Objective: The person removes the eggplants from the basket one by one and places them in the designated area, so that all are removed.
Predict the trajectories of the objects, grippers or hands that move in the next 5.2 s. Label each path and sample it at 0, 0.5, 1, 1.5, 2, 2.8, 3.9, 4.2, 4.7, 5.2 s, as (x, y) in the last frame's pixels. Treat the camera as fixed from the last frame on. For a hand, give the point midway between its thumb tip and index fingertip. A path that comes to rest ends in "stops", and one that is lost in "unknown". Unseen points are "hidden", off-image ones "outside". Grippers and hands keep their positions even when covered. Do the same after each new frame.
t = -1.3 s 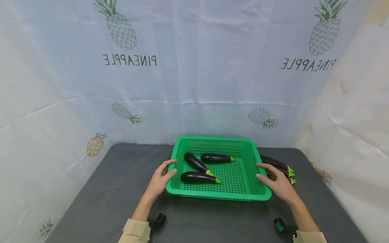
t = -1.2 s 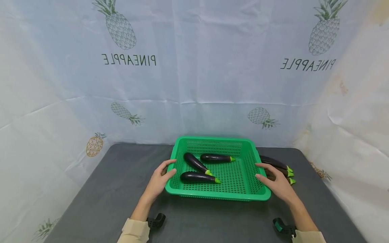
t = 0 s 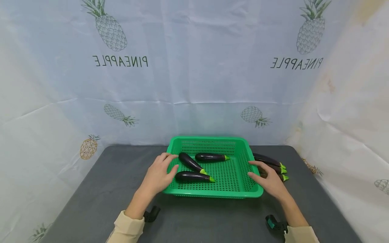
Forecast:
purple eggplant: (194, 178) (194, 178) (196, 177) (197, 177) (196, 174) (194, 167) (169, 158) (160, 156) (150, 155) (145, 157)
left hand: (177, 164) (196, 171) (199, 175) (198, 178) (197, 174) (192, 168) (165, 162) (156, 159) (145, 157) (140, 159)

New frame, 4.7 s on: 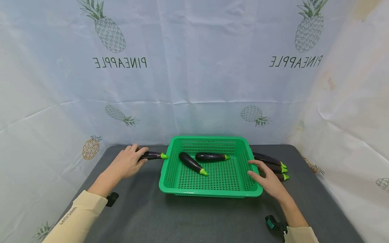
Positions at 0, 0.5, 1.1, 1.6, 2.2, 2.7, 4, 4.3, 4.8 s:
purple eggplant: (148, 155) (143, 157) (144, 165) stops
left hand: (145, 157) (141, 159) (143, 166) (144, 166) (148, 159) (158, 153) (193, 140) (199, 139) (206, 142)

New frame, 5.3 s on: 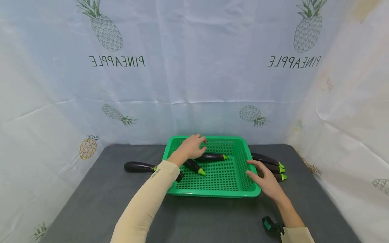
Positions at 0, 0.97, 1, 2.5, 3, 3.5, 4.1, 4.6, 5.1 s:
purple eggplant: (210, 157) (212, 158) (212, 158) (204, 154) (196, 154) (184, 154) (166, 153) (150, 155) (140, 159)
left hand: (207, 147) (212, 159) (213, 160) (203, 156) (193, 156) (180, 156) (161, 155) (144, 157) (135, 162)

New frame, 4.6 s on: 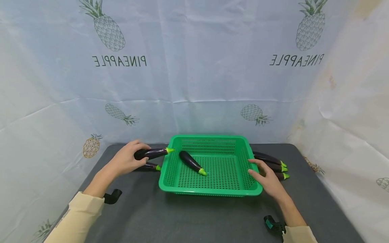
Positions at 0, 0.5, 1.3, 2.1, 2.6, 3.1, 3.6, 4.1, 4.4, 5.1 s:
purple eggplant: (153, 153) (143, 158) (142, 172) stops
left hand: (147, 155) (137, 161) (138, 175) (136, 173) (139, 164) (144, 154) (158, 149) (175, 149) (185, 149) (197, 148)

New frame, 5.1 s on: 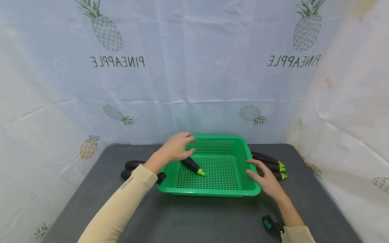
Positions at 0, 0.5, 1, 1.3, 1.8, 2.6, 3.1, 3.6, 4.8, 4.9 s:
purple eggplant: (190, 163) (190, 163) (190, 163) (192, 164) (194, 162) (197, 164) (197, 161) (195, 160) (177, 157) (174, 156)
left hand: (195, 148) (199, 154) (199, 161) (198, 164) (197, 163) (199, 167) (199, 164) (198, 162) (177, 159) (175, 159)

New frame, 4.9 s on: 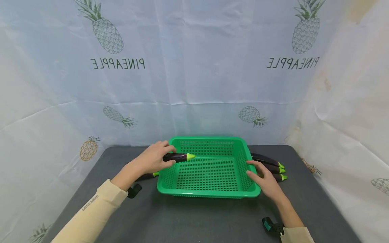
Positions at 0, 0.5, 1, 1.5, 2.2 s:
purple eggplant: (174, 157) (160, 157) (147, 160) (143, 167) (140, 177)
left hand: (174, 160) (159, 160) (146, 163) (141, 170) (140, 183)

